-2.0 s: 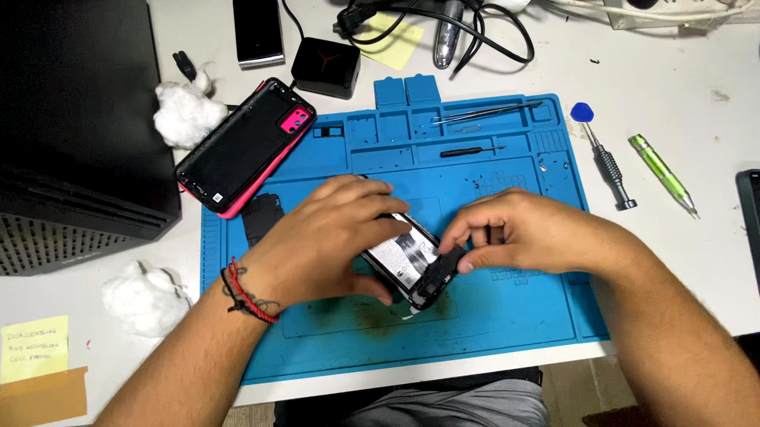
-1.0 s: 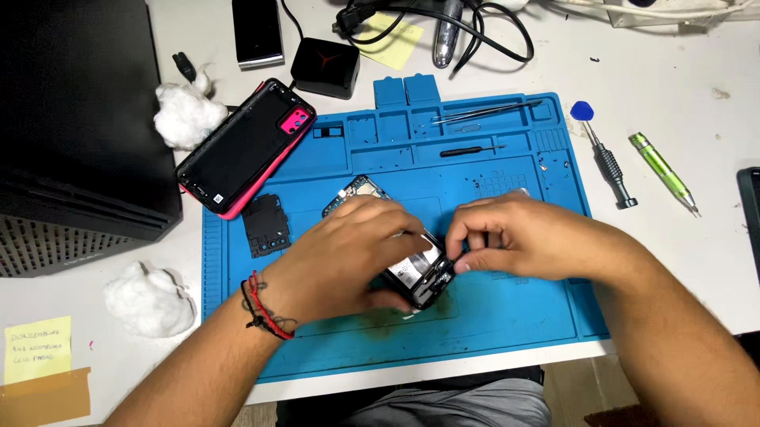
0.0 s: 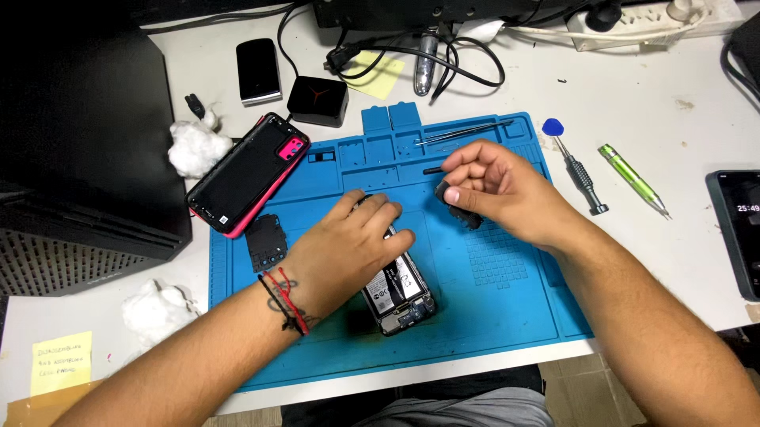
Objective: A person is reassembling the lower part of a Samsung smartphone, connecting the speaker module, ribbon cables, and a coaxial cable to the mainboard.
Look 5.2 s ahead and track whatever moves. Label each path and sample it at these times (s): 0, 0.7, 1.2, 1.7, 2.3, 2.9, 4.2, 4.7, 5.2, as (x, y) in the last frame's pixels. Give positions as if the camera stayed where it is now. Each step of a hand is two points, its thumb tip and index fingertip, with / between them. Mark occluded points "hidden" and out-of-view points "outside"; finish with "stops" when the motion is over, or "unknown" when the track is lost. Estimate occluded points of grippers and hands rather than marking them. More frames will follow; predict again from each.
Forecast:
opened Samsung smartphone: (386, 264) (361, 214) (350, 213) (349, 211) (348, 212) (350, 209) stops
black speaker module: (458, 206) (418, 237) (374, 252) (364, 258) (362, 258) (365, 257) (370, 255) stops
left hand: (387, 241)/(399, 237) (330, 206)/(383, 178) (358, 271)/(362, 261) (350, 273)/(355, 264) (350, 271)/(355, 265) (364, 297)/(360, 265) (355, 282)/(356, 275) (345, 192)/(339, 198) (340, 200)/(331, 213)
right hand: (450, 197)/(444, 168) (427, 241)/(415, 229) (372, 262)/(370, 245) (400, 250)/(393, 242) (398, 256)/(394, 245) (413, 267)/(406, 255) (405, 265)/(405, 257) (474, 186)/(472, 181) (465, 199)/(477, 200)

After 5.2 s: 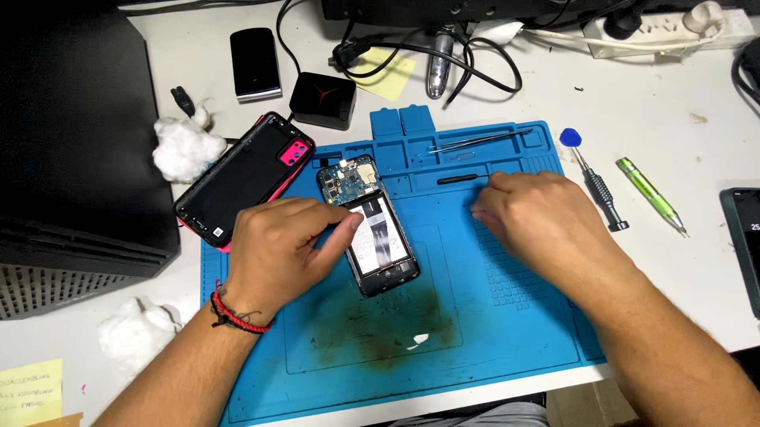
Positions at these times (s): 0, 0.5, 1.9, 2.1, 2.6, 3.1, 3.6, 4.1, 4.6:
small black screwdriver: (463, 178) (463, 178) (463, 178) (463, 178) (463, 178) (463, 178) (460, 177) (444, 223) (430, 238)
left hand: (355, 214)/(343, 228) (361, 224)/(358, 230) (390, 298)/(392, 285) (391, 298)/(393, 285) (389, 296)/(394, 282) (386, 298)/(391, 284) (393, 292)/(407, 273) (404, 287)/(402, 262) (403, 289)/(407, 267)
right hand: (481, 211)/(494, 213) (483, 207)/(495, 201) (422, 254)/(420, 260) (426, 255)/(418, 261) (418, 252)/(418, 258) (437, 226)/(437, 223) (468, 177)/(467, 172) (440, 238)/(435, 224) (431, 251)/(422, 238)

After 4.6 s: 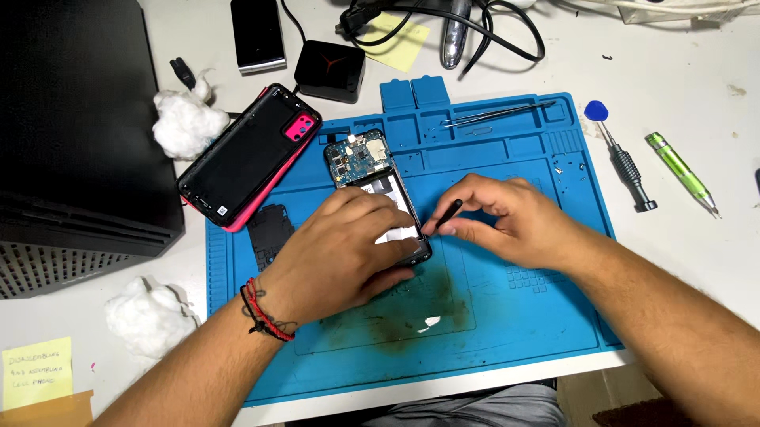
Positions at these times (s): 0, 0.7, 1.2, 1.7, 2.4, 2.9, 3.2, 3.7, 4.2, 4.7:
small black screwdriver: (444, 218) (440, 227) (435, 228) (438, 218) (427, 224) (429, 225) (428, 221) (431, 223) (425, 224) (417, 227)
left hand: (415, 271)/(419, 248) (417, 271)/(415, 248) (454, 246)/(436, 227) (448, 233)/(433, 220) (430, 243)/(432, 229) (426, 236)/(435, 223) (428, 233)/(427, 228) (426, 232)/(429, 233) (432, 240)/(427, 232) (439, 243)/(426, 233)
right hand: (444, 231)/(435, 218) (439, 238)/(430, 225) (436, 240)/(441, 225) (447, 250)/(443, 207) (443, 223)/(435, 217) (429, 240)/(443, 226) (428, 238)/(443, 220) (424, 244)/(451, 225) (436, 231)/(435, 226) (433, 237)/(426, 225)

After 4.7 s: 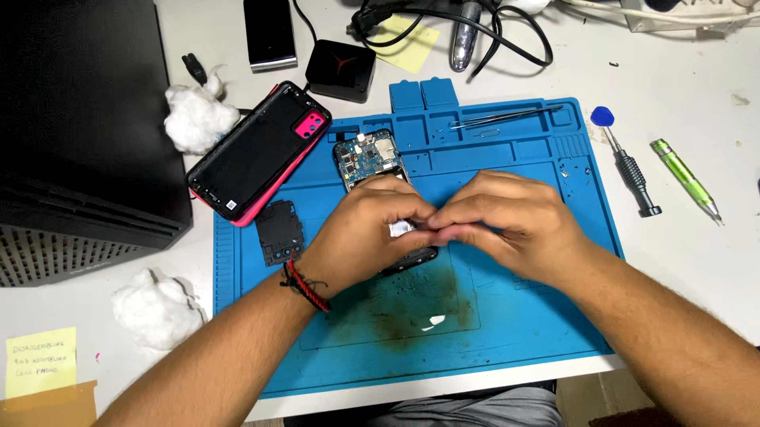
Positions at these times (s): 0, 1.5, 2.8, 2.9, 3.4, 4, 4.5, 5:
left hand: (446, 241)/(433, 231) (432, 212)/(429, 222) (445, 221)/(441, 221) (447, 222)/(443, 224) (426, 217)/(430, 219) (432, 220)/(429, 224) (399, 242)/(400, 220) (401, 245)/(405, 225)
right hand: (442, 234)/(435, 223) (497, 188)/(479, 188) (446, 218)/(453, 225) (446, 218)/(453, 228) (441, 211)/(439, 216) (439, 221)/(443, 227) (426, 257)/(429, 261) (431, 252)/(438, 263)

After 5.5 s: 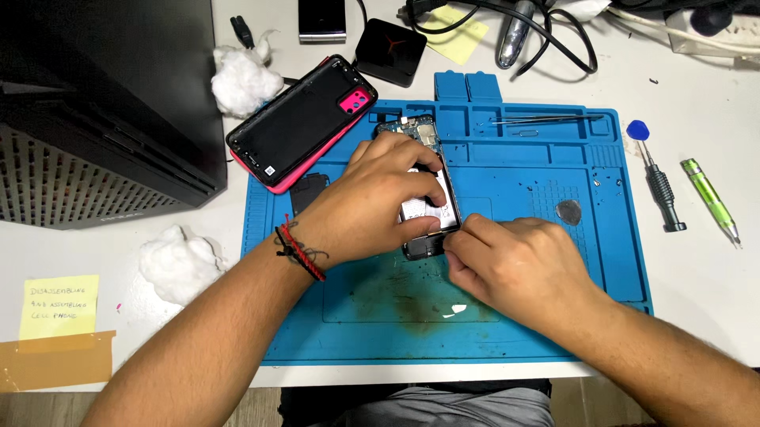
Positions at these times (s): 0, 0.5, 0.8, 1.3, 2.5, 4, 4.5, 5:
small black screwdriver: hidden hidden hidden hidden hidden (515, 214) (477, 220) (465, 219)
left hand: (436, 226)/(440, 208) (435, 228)/(440, 208) (437, 229)/(440, 210) (437, 229)/(439, 210) (442, 230)/(444, 215) (442, 227)/(443, 215) (462, 244)/(465, 233) (453, 247)/(455, 236)
right hand: (452, 244)/(469, 252) (457, 246)/(462, 250) (455, 247)/(461, 246) (453, 246)/(458, 248) (457, 251)/(458, 245) (504, 239)/(499, 208) (480, 219)/(480, 208) (464, 226)/(476, 206)

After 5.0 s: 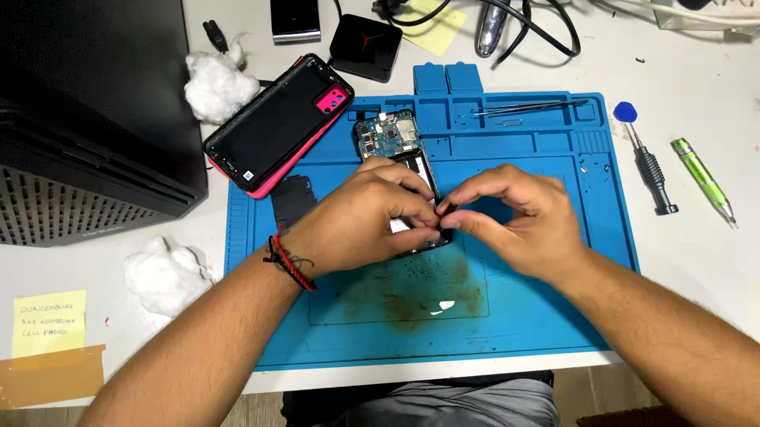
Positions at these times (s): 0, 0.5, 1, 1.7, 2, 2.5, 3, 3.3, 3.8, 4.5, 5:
small black screwdriver: (445, 215) (442, 217) (436, 228) (437, 231) (434, 242) (436, 234) (444, 226) (406, 159) (412, 170) (418, 174) (421, 178)
left hand: (436, 243)/(438, 232) (432, 243)/(432, 239) (431, 246)/(427, 243) (431, 247)/(432, 240) (430, 247)/(426, 249) (433, 252)/(439, 241) (440, 247)/(442, 238) (410, 176)/(410, 184) (409, 181)/(413, 172) (406, 183)/(413, 177) (412, 184)/(418, 179)
right hand: (444, 221)/(454, 201) (441, 224)/(450, 206) (443, 232)/(443, 222) (442, 234)/(445, 223) (444, 249)/(439, 235) (427, 258)/(450, 247) (451, 245)/(466, 196) (532, 175)/(533, 166) (523, 180)/(532, 181) (528, 175)/(534, 175) (460, 236)/(464, 228)

